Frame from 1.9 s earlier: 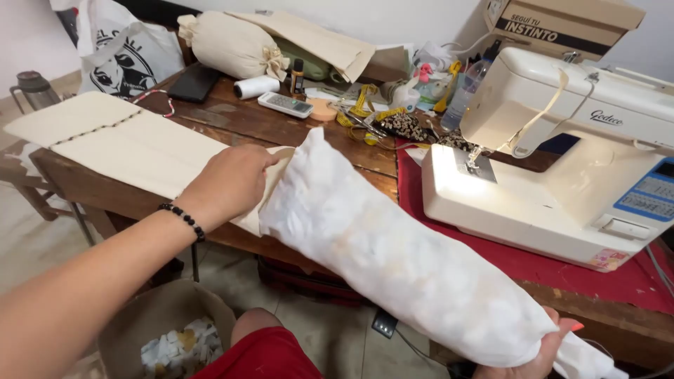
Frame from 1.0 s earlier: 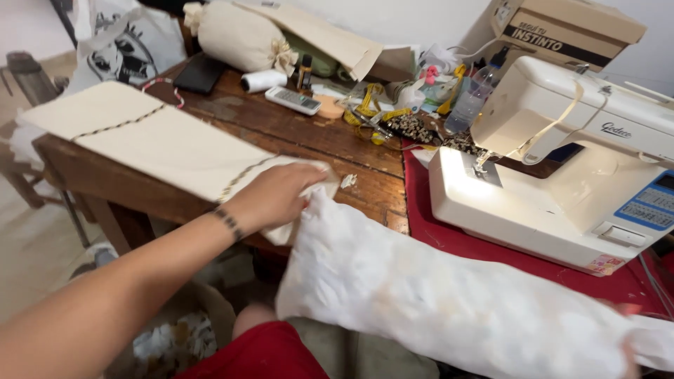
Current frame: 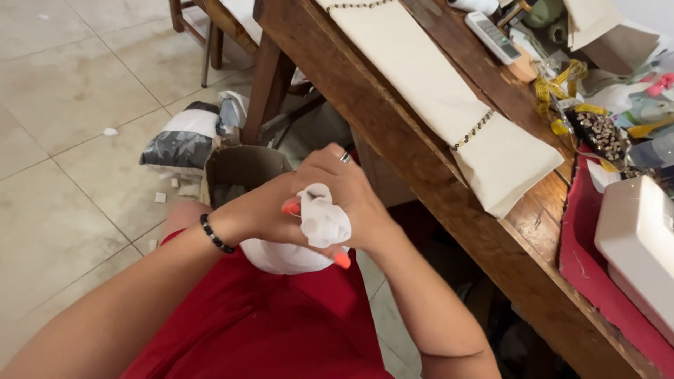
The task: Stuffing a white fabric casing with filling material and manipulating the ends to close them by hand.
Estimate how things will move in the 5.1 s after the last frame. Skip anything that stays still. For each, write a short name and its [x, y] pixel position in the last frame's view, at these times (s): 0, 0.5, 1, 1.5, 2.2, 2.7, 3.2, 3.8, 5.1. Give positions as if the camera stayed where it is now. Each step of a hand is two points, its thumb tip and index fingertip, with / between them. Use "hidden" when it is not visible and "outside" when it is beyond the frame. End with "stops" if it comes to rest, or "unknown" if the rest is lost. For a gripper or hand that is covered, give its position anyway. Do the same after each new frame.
stuffed white fabric casing: [305, 240] [308, 225] [251, 154] [265, 206] [261, 212] [344, 117] [422, 59] [420, 68] [304, 124]
left hand: [339, 260]/[339, 207] [330, 209]/[329, 176] [187, 47]/[178, 85] [167, 147]/[165, 146] [165, 155]/[164, 162] [328, 33]/[326, 48] outside outside outside
right hand: [284, 203]/[294, 202] [301, 212]/[303, 163] [337, 231]/[354, 182] [382, 229]/[371, 200] [389, 212]/[364, 207] [579, 209]/[565, 162] [519, 127]/[545, 101] [507, 136]/[514, 113] [382, 257]/[372, 234]

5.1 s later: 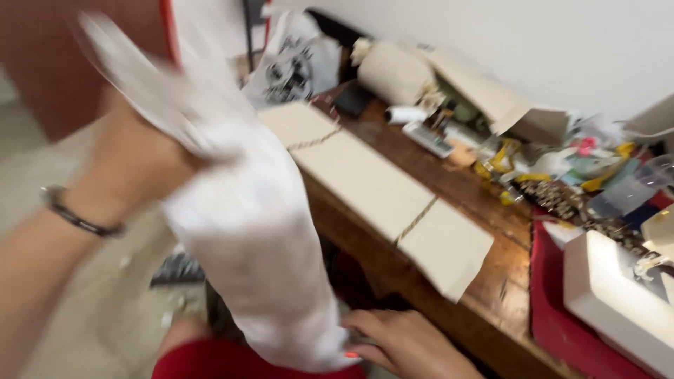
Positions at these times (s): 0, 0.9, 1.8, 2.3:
stuffed white fabric casing: [258, 242] [301, 378] [299, 367] [315, 367]
left hand: [235, 140]/[224, 106] [306, 356]/[299, 348] [314, 374]/[312, 357] outside/[324, 324]
right hand: [352, 348]/[343, 326] outside/[314, 339] outside/[321, 305] [270, 347]/[289, 353]

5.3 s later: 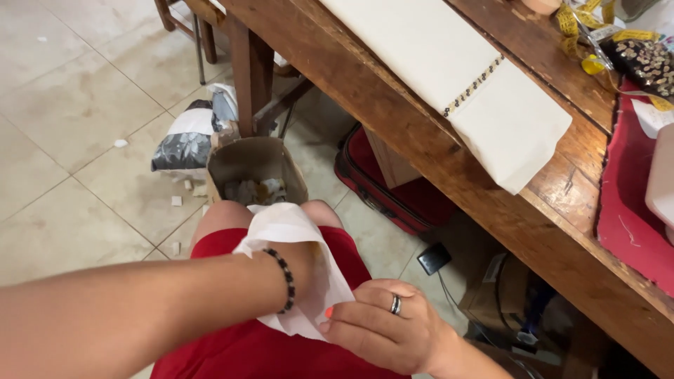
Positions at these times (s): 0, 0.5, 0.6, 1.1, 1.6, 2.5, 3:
stuffed white fabric casing: [311, 268] [313, 257] [303, 274] [302, 264] [308, 249] [299, 242] [294, 244]
left hand: [292, 282]/[290, 269] [278, 318]/[279, 308] [217, 348]/[243, 275] [314, 300]/[317, 213] [323, 250]/[329, 238] [312, 234]/[300, 226] [318, 245]/[307, 226]
right hand: [334, 322]/[327, 324] [367, 294]/[389, 261] [359, 277]/[386, 225] [323, 259]/[325, 252] [333, 253]/[330, 235] [330, 245]/[321, 212] [307, 253]/[307, 242]

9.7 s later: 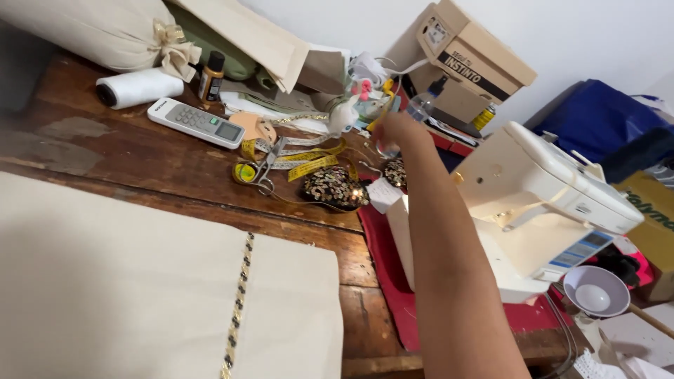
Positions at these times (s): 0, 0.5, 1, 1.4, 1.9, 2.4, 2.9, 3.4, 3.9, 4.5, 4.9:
thin piece of string: [371, 158] [367, 150] hidden hidden hidden hidden hidden hidden hidden outside outside
right hand: [380, 140]/[373, 141] [367, 123]/[367, 127] [344, 73]/[337, 61] outside outside outside outside outside outside outside outside

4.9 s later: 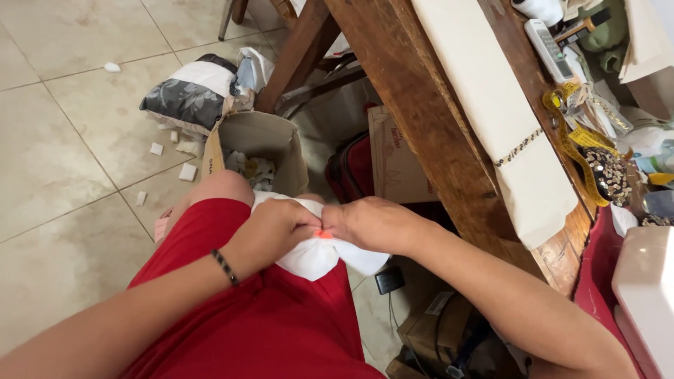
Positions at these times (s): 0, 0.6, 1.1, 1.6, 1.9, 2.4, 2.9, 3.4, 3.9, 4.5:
stuffed white fabric casing: [314, 251] [306, 224] [319, 244] [313, 231] [319, 239] [307, 244] [317, 241] [299, 251] [310, 249] [290, 221]
thin piece of string: [320, 227] [321, 229] [325, 233] [330, 236] [332, 238] [324, 238] [330, 240] hidden hidden [315, 236]
left hand: [316, 233]/[318, 235] [316, 244]/[313, 243] [320, 227]/[311, 226] [318, 203]/[300, 208] [327, 220]/[312, 221] [325, 231]/[305, 221] [311, 210]/[309, 224] [318, 226]/[314, 214] [292, 223]/[296, 226] [309, 255]/[303, 258]
right hand: [331, 227]/[332, 227] [316, 217]/[314, 215] [315, 204]/[314, 208] [326, 213]/[329, 214] [333, 245]/[334, 243] [322, 236]/[328, 240] [330, 247]/[333, 247] [316, 251]/[314, 248] [318, 235]/[321, 232] [318, 228]/[323, 225]

